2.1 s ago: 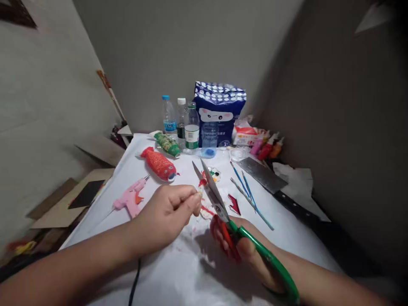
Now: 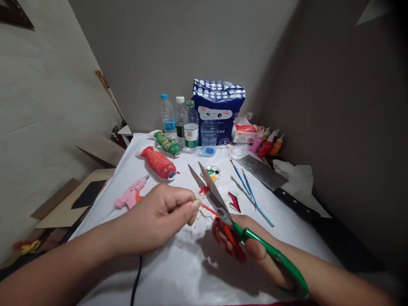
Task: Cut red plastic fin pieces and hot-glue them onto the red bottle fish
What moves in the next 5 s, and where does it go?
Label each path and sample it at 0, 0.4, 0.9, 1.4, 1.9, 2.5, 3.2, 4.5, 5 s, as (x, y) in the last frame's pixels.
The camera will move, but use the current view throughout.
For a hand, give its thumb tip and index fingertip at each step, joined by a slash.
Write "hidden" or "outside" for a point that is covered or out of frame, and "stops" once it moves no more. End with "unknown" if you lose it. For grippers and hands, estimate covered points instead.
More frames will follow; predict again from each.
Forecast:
scissors with red and green handles: (222, 214) (222, 217) (227, 201) (218, 208) (218, 211) (219, 212) (223, 212) (218, 221) (215, 218)
small red and clear plastic fin piece: (203, 193) (196, 196) (207, 176) (201, 182) (200, 187) (199, 188) (198, 190) (193, 189) (194, 185)
left hand: (200, 203)/(182, 224) (191, 207)/(167, 224) (203, 195)/(203, 197) (196, 188)/(197, 200) (195, 191)/(190, 206) (194, 191)/(189, 206) (192, 194)/(189, 204) (185, 183)/(183, 198) (191, 181)/(189, 198)
right hand: (258, 241)/(231, 251) (257, 245)/(243, 251) (262, 218)/(224, 255) (245, 232)/(223, 255) (254, 239)/(211, 244) (256, 234)/(217, 254) (257, 237)/(233, 248) (248, 246)/(233, 263) (243, 246)/(218, 263)

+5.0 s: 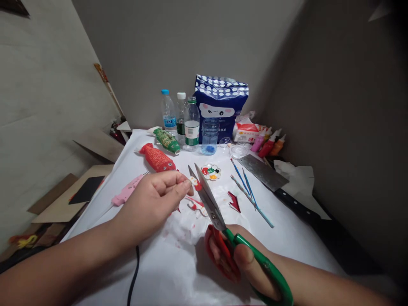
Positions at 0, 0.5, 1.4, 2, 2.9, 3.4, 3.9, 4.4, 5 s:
small red and clear plastic fin piece: (196, 184) (199, 193) (200, 195) (199, 196) (198, 190) (200, 199) stops
left hand: (193, 180)/(190, 197) (194, 191)/(186, 210) (192, 193)/(185, 213) (194, 191)/(187, 211) (193, 189)/(189, 201) (197, 192)/(188, 209) (198, 197)/(188, 215) (198, 193)/(190, 211) (197, 194)/(189, 212)
right hand: (247, 249)/(219, 264) (256, 246)/(223, 253) (254, 244)/(222, 256) (228, 237)/(236, 249) (249, 244)/(234, 260) (247, 254)/(217, 245) (255, 252)/(217, 254) (255, 248)/(212, 256) (257, 246)/(210, 258)

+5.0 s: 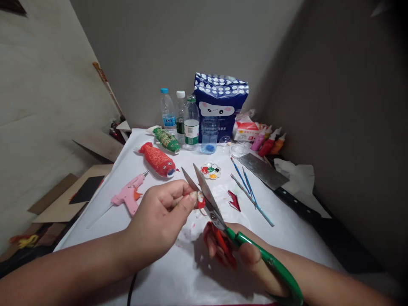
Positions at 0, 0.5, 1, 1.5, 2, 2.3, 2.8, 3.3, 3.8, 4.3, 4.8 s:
scissors with red and green handles: (216, 218) (219, 216) (223, 210) (219, 213) (220, 214) (220, 215) (219, 215) (223, 215) (224, 206) (219, 209) (221, 213)
small red and clear plastic fin piece: (200, 201) (199, 202) (204, 191) (201, 193) (197, 198) (197, 200) (196, 200) (195, 202) (201, 185) (200, 186) (198, 193)
left hand: (197, 195)/(189, 213) (196, 194)/(187, 214) (201, 203)/(202, 204) (199, 192)/(195, 206) (197, 192)/(186, 212) (197, 194)/(183, 213) (196, 194)/(182, 213) (199, 196)/(187, 213) (200, 197)/(201, 195) (201, 191)/(199, 195) (196, 194)/(192, 205)
right hand: (258, 247)/(211, 258) (255, 244)/(229, 257) (256, 238)/(226, 251) (245, 240)/(227, 250) unknown

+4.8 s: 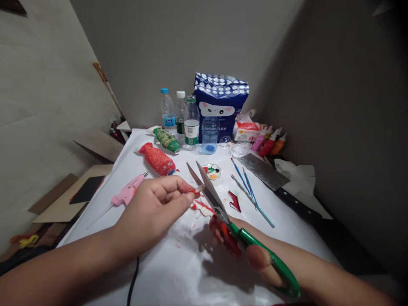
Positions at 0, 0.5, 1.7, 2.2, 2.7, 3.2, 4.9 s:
small red and clear plastic fin piece: (198, 192) (199, 194) (198, 183) (195, 185) (194, 185) (190, 191) (189, 185)
left hand: (196, 193)/(192, 204) (198, 195)/(190, 207) (195, 191)/(196, 186) (198, 183)/(193, 193) (195, 184)/(191, 191) (193, 189)/(185, 198) (192, 183)/(187, 191)
right hand: (263, 257)/(221, 246) (268, 241)/(239, 244) (261, 232)/(237, 256) (247, 246)/(216, 264) (249, 248)/(220, 261) (257, 244)/(235, 247) unknown

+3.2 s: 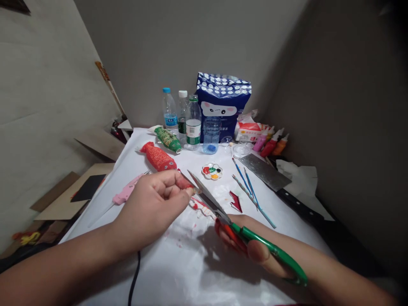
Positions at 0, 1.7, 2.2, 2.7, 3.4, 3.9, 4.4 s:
scissors with red and green handles: (221, 215) hidden (220, 216) (219, 215) (220, 215) (221, 217) (247, 186)
left hand: (195, 188)/(186, 197) (194, 183)/(189, 190) (194, 184)/(188, 190) (199, 190)/(195, 196) (198, 190)/(192, 200) (199, 190)/(189, 200) (198, 195)/(186, 204)

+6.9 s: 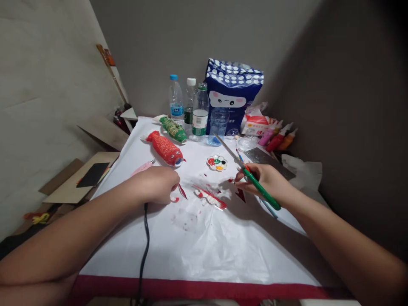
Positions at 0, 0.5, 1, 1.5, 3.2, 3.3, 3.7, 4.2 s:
scissors with red and green handles: (240, 163) (240, 170) (239, 173) (213, 179) (226, 190) (224, 193) (225, 188) (224, 196)
curved red and clear plastic piece: (175, 200) (175, 200) (174, 205) (195, 210) (190, 147) (195, 150) (204, 157) (199, 162)
left hand: (169, 199)/(173, 195) (162, 201)/(168, 200) (164, 206)/(163, 206) (185, 217)/(178, 215) (177, 144)/(182, 154) (182, 148)/(188, 156) (195, 158)/(198, 166) (192, 158)/(192, 170)
right hand: (237, 186)/(239, 181) (235, 193)/(238, 188) (233, 201)/(235, 194) (203, 207)/(207, 200) (255, 225)/(213, 226) (250, 229)/(212, 230) (241, 212)/(225, 224) (236, 225)/(229, 235)

